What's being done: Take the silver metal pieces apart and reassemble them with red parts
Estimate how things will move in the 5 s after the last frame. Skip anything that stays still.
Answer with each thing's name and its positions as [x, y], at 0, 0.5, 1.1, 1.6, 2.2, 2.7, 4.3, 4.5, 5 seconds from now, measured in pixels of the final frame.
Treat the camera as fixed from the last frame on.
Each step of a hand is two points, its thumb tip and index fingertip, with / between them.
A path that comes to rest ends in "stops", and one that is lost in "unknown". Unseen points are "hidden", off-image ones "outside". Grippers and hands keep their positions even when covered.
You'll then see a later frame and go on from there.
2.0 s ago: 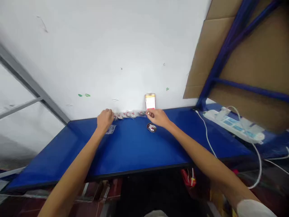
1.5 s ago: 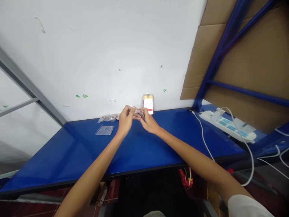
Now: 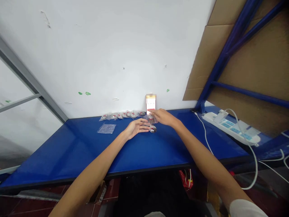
clear plastic bag: [150, 119] [148, 116] [153, 110] [153, 110] [139, 124] [108, 127] hidden hidden hidden
clear plastic bag: hidden hidden hidden hidden hidden hidden hidden [141, 110] [110, 122]
silver and red round badge: [145, 119] [141, 122] [143, 123] [147, 126] stops
left hand: [144, 123]/[147, 121] [142, 119]/[143, 118] [146, 122]/[144, 124] [147, 125]/[148, 122] [139, 120]/[138, 120] [106, 128]/[108, 124] unknown
right hand: [149, 114]/[146, 114] [149, 108]/[145, 110] [157, 102]/[153, 105] [156, 105]/[153, 107] [142, 116]/[137, 114] [144, 116]/[141, 115] [144, 111]/[141, 115] [145, 111]/[141, 114] [147, 110]/[144, 114]

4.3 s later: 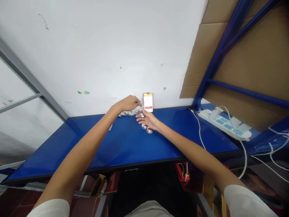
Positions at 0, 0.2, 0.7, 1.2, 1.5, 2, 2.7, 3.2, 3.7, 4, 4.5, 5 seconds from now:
clear plastic bag: hidden [135, 108] [107, 119] [106, 125] stops
clear plastic bag: hidden hidden hidden hidden hidden hidden [139, 112] [139, 112] [138, 112] [131, 112] [139, 111] [142, 112]
silver and red round badge: [141, 114] [142, 112] [145, 112] [142, 114] [146, 115] [144, 118] [140, 125] [142, 130] stops
right hand: [141, 109]/[138, 112] [141, 109]/[138, 112] [143, 108]/[141, 111] [142, 111]/[141, 114] [144, 111]/[143, 115] [145, 116]/[144, 118] [149, 117]/[146, 117] [149, 119]/[146, 120] [149, 116]/[147, 117] [148, 114]/[145, 113] [143, 107]/[143, 110] [146, 106]/[145, 109]

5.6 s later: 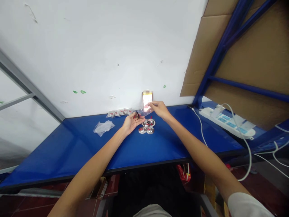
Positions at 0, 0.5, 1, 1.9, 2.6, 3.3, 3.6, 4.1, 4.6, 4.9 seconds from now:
clear plastic bag: [144, 112] [154, 102] [150, 107] hidden [90, 133] stops
silver and red round badge: [136, 116] [135, 113] [131, 115] hidden hidden [135, 118] [136, 123] [139, 123] [140, 125] [140, 126]
left hand: [136, 113]/[140, 115] [136, 113]/[136, 112] [133, 111]/[134, 113] unknown
right hand: [147, 103]/[146, 106] [159, 98]/[159, 100] [154, 105]/[153, 105] [144, 113]/[142, 111] [143, 113]/[141, 113] [144, 111]/[145, 111] [152, 113]/[150, 113] unknown

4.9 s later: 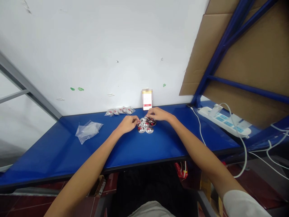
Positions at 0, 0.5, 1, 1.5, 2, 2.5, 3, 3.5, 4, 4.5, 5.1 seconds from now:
clear plastic bag: [130, 110] [130, 110] [130, 111] [128, 109] [136, 113] [134, 111] [128, 110] [97, 120] [98, 126] [91, 130] [91, 130]
silver and red round badge: hidden hidden hidden hidden [136, 113] [134, 110] [139, 121] [145, 112] [145, 113] [143, 114] [141, 117]
left hand: [136, 121]/[140, 123] [131, 116]/[134, 115] [129, 114]/[130, 112] [129, 109]/[129, 110] [137, 109]/[142, 110] [131, 104]/[136, 104] [122, 103]/[126, 102] [98, 115]/[97, 116] [99, 122]/[104, 122] [103, 114]/[106, 114] [139, 116]/[141, 115]
right hand: [147, 116]/[147, 120] [147, 116]/[144, 116] [147, 119]/[144, 120] [145, 113]/[141, 111] [138, 111]/[138, 111] [137, 114]/[137, 111] [136, 115]/[135, 115] [145, 113]/[143, 106] [145, 113]/[143, 107] [144, 116]/[141, 109] [142, 117]/[139, 111]

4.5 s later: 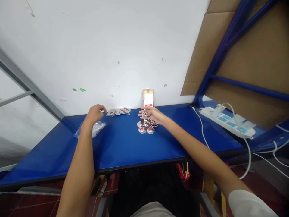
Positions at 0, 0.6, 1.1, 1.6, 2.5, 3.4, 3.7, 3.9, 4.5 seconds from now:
silver and red round badge: [145, 114] [143, 117] [139, 125] [140, 127] hidden hidden hidden hidden hidden
left hand: [105, 114]/[108, 114] [141, 116]/[143, 116] [136, 123]/[139, 125] [136, 117]/[137, 120] [129, 113]/[129, 114] [133, 117]/[131, 115] stops
right hand: [146, 116]/[142, 109] [144, 117]/[140, 111] [147, 119]/[142, 113] [144, 121]/[138, 118] [150, 111]/[145, 109] [151, 93]/[154, 91] [152, 94]/[154, 91] stops

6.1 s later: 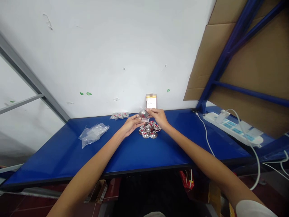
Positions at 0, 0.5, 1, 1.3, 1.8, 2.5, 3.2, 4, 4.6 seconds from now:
clear plastic bag: [144, 115] [146, 114] [148, 112] [149, 113] [152, 114] [149, 124] [151, 120] [145, 117] [100, 128]
silver and red round badge: [143, 114] [144, 119] [144, 117] [145, 118] [135, 113] [103, 120] [133, 122] hidden hidden
left hand: [143, 119]/[143, 116] [143, 120]/[145, 117] [144, 120]/[144, 118] [144, 121]/[144, 118] [136, 115]/[135, 115] [103, 120]/[102, 122] [134, 123]/[133, 123] [142, 117]/[142, 116] [103, 116]/[101, 110]
right hand: [147, 111]/[145, 110] [148, 110]/[146, 108] [151, 107]/[148, 105] [153, 105]/[150, 104] [155, 105]/[153, 105] [148, 118]/[148, 118] [151, 114]/[149, 111] [147, 112]/[148, 110] [155, 96]/[158, 94]

